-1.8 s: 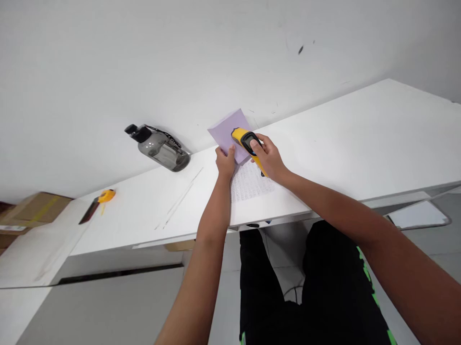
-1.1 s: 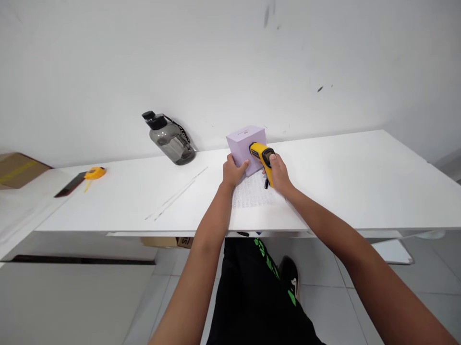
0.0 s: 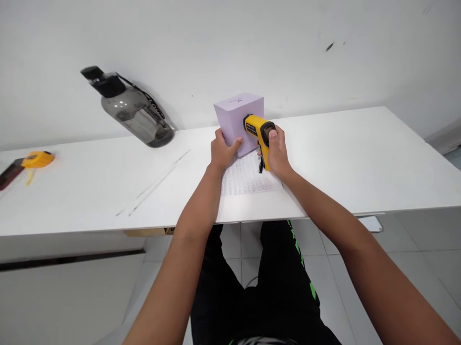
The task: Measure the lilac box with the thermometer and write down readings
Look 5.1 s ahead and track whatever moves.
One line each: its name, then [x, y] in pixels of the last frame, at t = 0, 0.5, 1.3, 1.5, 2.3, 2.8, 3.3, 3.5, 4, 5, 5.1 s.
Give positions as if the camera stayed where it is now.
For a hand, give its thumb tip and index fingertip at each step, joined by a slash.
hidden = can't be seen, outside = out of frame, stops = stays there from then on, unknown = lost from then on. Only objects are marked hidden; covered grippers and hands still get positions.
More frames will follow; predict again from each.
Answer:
yellow infrared thermometer: [261, 132] [262, 128] [261, 129] [259, 129] [261, 132] [262, 134] [264, 130] [265, 129] [283, 127] [285, 135] [285, 135]
black pen: [261, 165] [261, 165] [261, 165] [261, 165] [261, 165] [261, 165] [261, 165] [261, 165] [261, 165] [246, 154] [248, 157]
lilac box: [239, 124] [243, 119] [241, 122] [240, 122] [240, 121] [241, 121] [241, 121] [242, 117] [244, 123] [252, 120] [248, 118]
left hand: [242, 136]/[226, 131] [245, 134]/[228, 129] [243, 135]/[228, 131] [243, 134]/[228, 131] [244, 134]/[230, 132] [244, 135]/[230, 131] [244, 135]/[230, 130] [244, 134]/[230, 130] [246, 136]/[232, 130] stops

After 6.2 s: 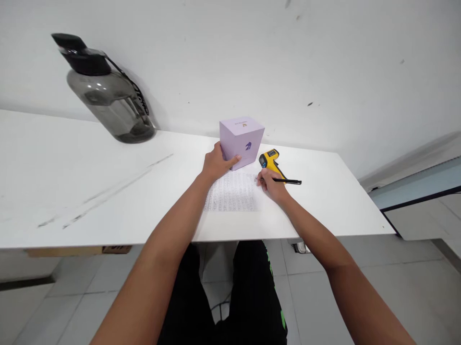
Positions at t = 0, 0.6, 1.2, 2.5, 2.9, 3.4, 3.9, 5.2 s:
yellow infrared thermometer: [271, 162] [271, 162] [271, 162] [271, 162] [271, 162] [271, 162] [271, 162] [283, 147]
black pen: [282, 180] [271, 179] [269, 178] [272, 178] [271, 177] [276, 189] [254, 191] [246, 192]
right hand: [264, 164]/[259, 180] [255, 173]/[261, 184] [255, 174]/[262, 184] [255, 174]/[266, 184] [255, 175]/[267, 183] [253, 172]/[257, 180] [254, 178]/[248, 172] [271, 161]/[280, 150]

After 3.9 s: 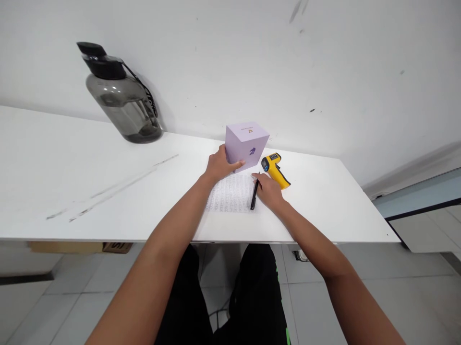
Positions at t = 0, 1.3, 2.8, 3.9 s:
yellow infrared thermometer: [274, 168] [285, 151] [262, 166] [263, 165]
right hand: [255, 181]/[250, 175] [272, 165]/[282, 154] [250, 177]/[256, 176] [250, 176]/[255, 174]

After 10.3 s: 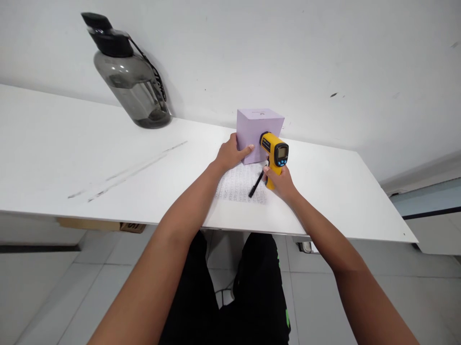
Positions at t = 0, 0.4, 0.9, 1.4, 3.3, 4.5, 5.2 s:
yellow infrared thermometer: [276, 151] [283, 152] [287, 153] [291, 153] [295, 160] stops
black pen: [256, 183] [256, 183] [256, 183] [256, 183] [297, 171] [291, 173] [291, 171]
left hand: [255, 146]/[242, 138] [255, 145]/[243, 137] [254, 154]/[242, 137] [253, 155]/[241, 139] [249, 139]/[244, 126] stops
right hand: [261, 165]/[267, 163] [265, 165]/[269, 162] [284, 160]/[292, 154] [280, 164]/[279, 154] [269, 164]/[276, 179] [265, 170]/[275, 182] [267, 170]/[279, 180]

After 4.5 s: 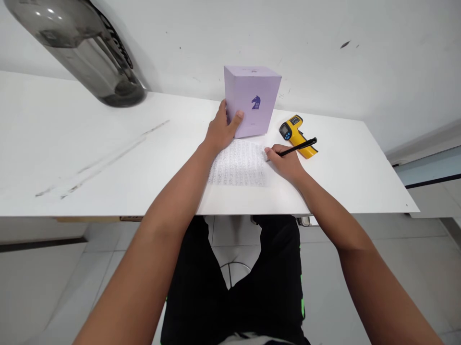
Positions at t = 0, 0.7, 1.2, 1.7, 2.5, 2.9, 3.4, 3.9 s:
yellow infrared thermometer: [295, 134] [295, 134] [295, 134] [295, 134] [295, 134] [295, 134] [294, 130] [288, 118]
black pen: [292, 149] [292, 147] [294, 147] [293, 147] [303, 155] [259, 156] stops
left hand: [241, 112]/[235, 97] [239, 113]/[231, 97] [240, 113]/[231, 97] [241, 112]/[232, 97] [249, 121]/[234, 96] [254, 125]/[237, 100] [250, 126]/[233, 101] [250, 117]/[231, 102]
right hand: [262, 148]/[274, 161] [264, 148]/[278, 159] [266, 147]/[277, 159] [265, 148]/[280, 159] [271, 141]/[281, 157] [276, 147]/[267, 135] [287, 139]/[295, 135] [259, 137]/[271, 129]

